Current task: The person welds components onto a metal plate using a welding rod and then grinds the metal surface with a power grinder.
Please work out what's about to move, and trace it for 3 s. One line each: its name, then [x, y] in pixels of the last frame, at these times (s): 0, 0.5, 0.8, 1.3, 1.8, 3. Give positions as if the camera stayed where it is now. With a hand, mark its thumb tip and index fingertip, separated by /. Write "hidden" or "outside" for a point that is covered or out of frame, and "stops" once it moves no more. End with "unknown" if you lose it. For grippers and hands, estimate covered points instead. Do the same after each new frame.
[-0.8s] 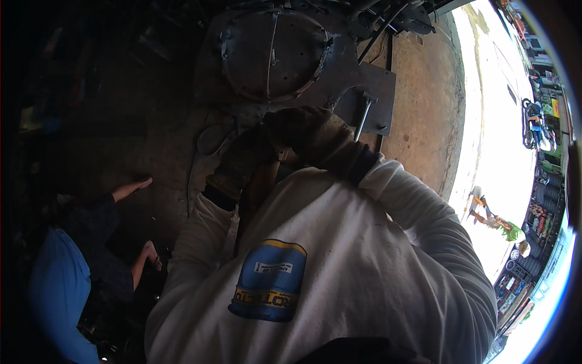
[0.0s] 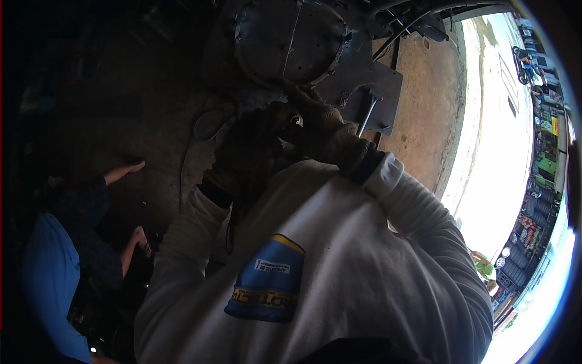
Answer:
orange angle grinder: [266, 162] [273, 158] [285, 147] [287, 149] [280, 151] [271, 158]
left hand: [281, 146]/[286, 117] [282, 133]/[282, 115] [286, 122]/[292, 110] [289, 131]/[294, 116] [282, 133]/[287, 118] [278, 138]/[285, 118]
right hand: [275, 139]/[280, 99] [297, 119]/[302, 75] [312, 115]/[302, 89] [321, 114]/[312, 89] [310, 111]/[298, 92] [298, 125]/[287, 107]

